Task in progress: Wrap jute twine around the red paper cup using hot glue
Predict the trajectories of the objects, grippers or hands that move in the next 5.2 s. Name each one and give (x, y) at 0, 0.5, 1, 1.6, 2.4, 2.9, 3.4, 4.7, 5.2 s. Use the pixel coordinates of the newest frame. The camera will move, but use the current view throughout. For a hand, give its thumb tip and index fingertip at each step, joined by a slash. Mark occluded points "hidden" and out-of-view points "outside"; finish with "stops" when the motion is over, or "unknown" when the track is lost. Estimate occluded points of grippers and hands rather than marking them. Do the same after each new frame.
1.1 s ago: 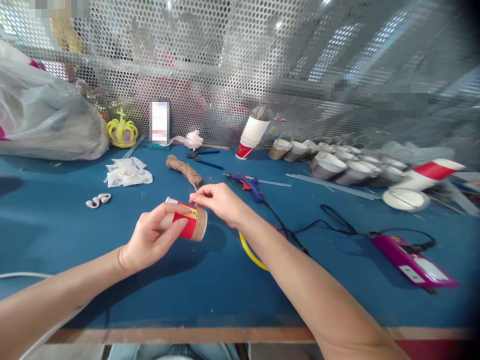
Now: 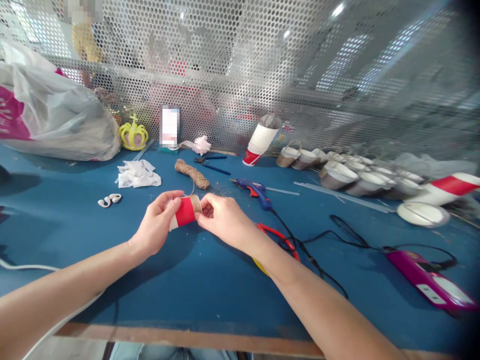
red paper cup: (185, 211) (185, 209) (190, 220) (195, 232) (194, 232) (193, 225) (193, 221) stops
blue hot glue gun: (255, 189) (255, 189) (255, 189) (255, 189) (253, 187) (257, 185) (251, 210) (238, 236) (238, 237)
left hand: (183, 196)/(182, 194) (181, 198)/(183, 193) (191, 202)/(195, 194) (196, 220)/(203, 214) (194, 217)/(197, 218) (191, 216)/(190, 216) (191, 212)/(189, 212) stops
right hand: (198, 215)/(201, 215) (195, 212)/(201, 213) (208, 233)/(215, 237) (201, 178)/(191, 186) (240, 172)/(242, 173) (260, 190)/(261, 188) (244, 227)/(241, 229) (237, 246)/(247, 256) (238, 244)/(238, 251)

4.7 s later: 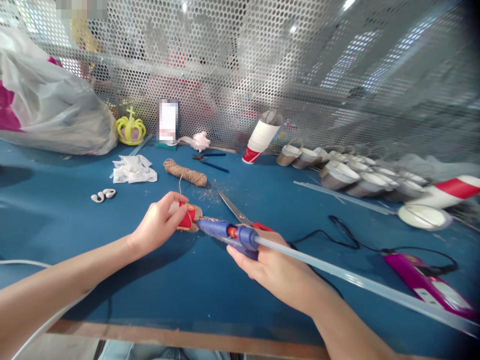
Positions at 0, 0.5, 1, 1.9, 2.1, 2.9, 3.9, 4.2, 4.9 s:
blue hot glue gun: (232, 235) (232, 235) (233, 235) (235, 223) (233, 218) (233, 232) (229, 216) (236, 203) (256, 194)
left hand: (186, 206)/(185, 205) (187, 207)/(186, 206) (186, 208)/(186, 207) (186, 212)/(187, 211) (185, 215)/(188, 211) (186, 209)/(185, 210) (185, 216)/(188, 214) (184, 216)/(187, 212) (186, 221)/(191, 217)
right hand: (231, 245)/(240, 256) (232, 243)/(231, 250) (232, 244)/(238, 252) (232, 238)/(242, 249) (230, 234)/(238, 245) (232, 245)/(243, 257) (228, 231)/(237, 243) (234, 215)/(240, 217) (196, 188)/(193, 204)

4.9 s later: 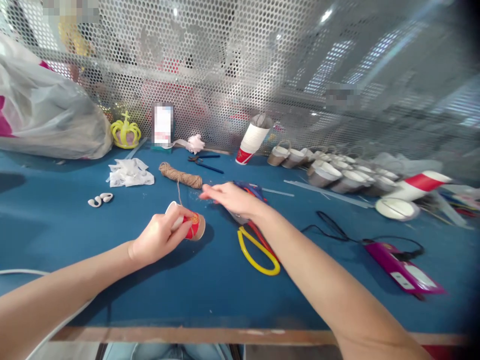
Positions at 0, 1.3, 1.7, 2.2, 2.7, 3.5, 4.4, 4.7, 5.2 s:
red paper cup: (190, 224) (188, 224) (188, 224) (189, 224) (189, 224) (180, 212) (186, 226) (192, 237) (191, 234)
jute twine bundle: (181, 176) (181, 176) (181, 176) (181, 176) (181, 176) (181, 176) (181, 176) (181, 176) (169, 178)
left hand: (187, 222)/(190, 218) (186, 212)/(186, 204) (185, 213)/(186, 205) (184, 216)/(185, 208) (184, 217)/(186, 209) (177, 200)/(177, 197) (188, 209)/(189, 209) (195, 222)/(196, 224) (197, 220)/(196, 223)
right hand: (194, 190)/(192, 205) (198, 185)/(199, 186) (198, 188)/(198, 188) (195, 194)/(195, 196) (195, 195)/(195, 196) (193, 206)/(194, 205) (201, 183)/(200, 189) (187, 169)/(183, 182) (166, 180)/(178, 183)

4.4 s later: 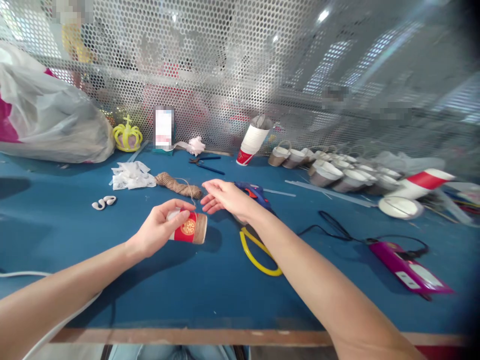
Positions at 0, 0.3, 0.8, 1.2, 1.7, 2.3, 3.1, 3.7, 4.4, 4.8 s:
red paper cup: (188, 227) (194, 238) (193, 235) (190, 229) (189, 222) stops
blue hot glue gun: (254, 193) (254, 193) (254, 193) (254, 193) (254, 193) (254, 193) (252, 189) (246, 207) (235, 225) (235, 227)
jute twine bundle: (179, 186) (179, 186) (171, 180) (177, 168) (193, 165) (186, 171) stops
left hand: (190, 211)/(191, 210) (197, 223)/(198, 225) (199, 221)/(198, 224) (195, 216)/(196, 220) (192, 210)/(194, 213) (193, 214)/(199, 211) (192, 221)/(195, 217) (189, 215)/(188, 216) stops
right hand: (202, 184)/(201, 191) (188, 171)/(184, 184) (168, 183)/(179, 184) (183, 163)/(181, 164) (183, 151)/(180, 154) (193, 175)/(186, 207) (251, 192)/(252, 191) (239, 222)/(240, 226) (235, 234)/(237, 240) (236, 235)/(240, 241)

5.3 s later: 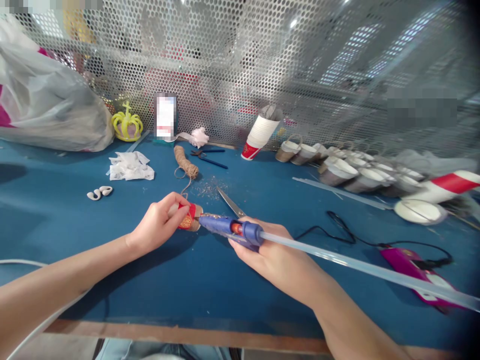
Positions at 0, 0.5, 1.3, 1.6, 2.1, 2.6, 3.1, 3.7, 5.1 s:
blue hot glue gun: (235, 230) (235, 230) (237, 216) (235, 211) (234, 207) (236, 212) (237, 223) (234, 212) (235, 211)
left hand: (185, 209)/(186, 210) (186, 209)/(186, 210) (184, 215)/(186, 213) (186, 216)/(189, 217) (186, 218)/(189, 218) (186, 217)/(188, 216) (185, 210)/(185, 211) (186, 217)/(189, 217) (187, 221)/(190, 221)
right hand: (233, 237)/(239, 242) (234, 238)/(239, 243) (234, 229)/(241, 240) (233, 224)/(242, 236) (233, 223)/(245, 237) (233, 226)/(242, 238) (235, 234)/(236, 240) (232, 225)/(238, 236) (233, 226)/(244, 240)

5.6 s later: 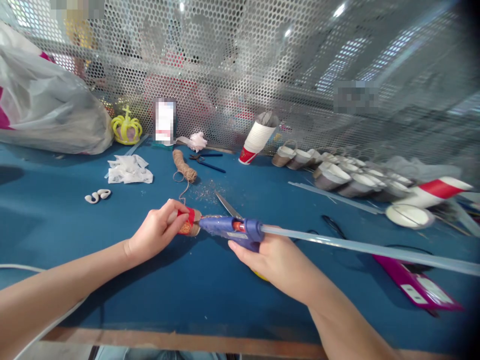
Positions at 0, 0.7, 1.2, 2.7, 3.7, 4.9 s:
red paper cup: (187, 221) (188, 218) (191, 222) (191, 225) (176, 208) (180, 211)
blue hot glue gun: (235, 229) (258, 181) (252, 190) stops
left hand: (184, 215)/(184, 215) (182, 217)/(184, 215) (185, 226)/(189, 224) (182, 227)/(185, 221) (175, 194)/(175, 198) (178, 202)/(180, 202)
right hand: (233, 240)/(234, 247) (253, 186)/(259, 199) unknown

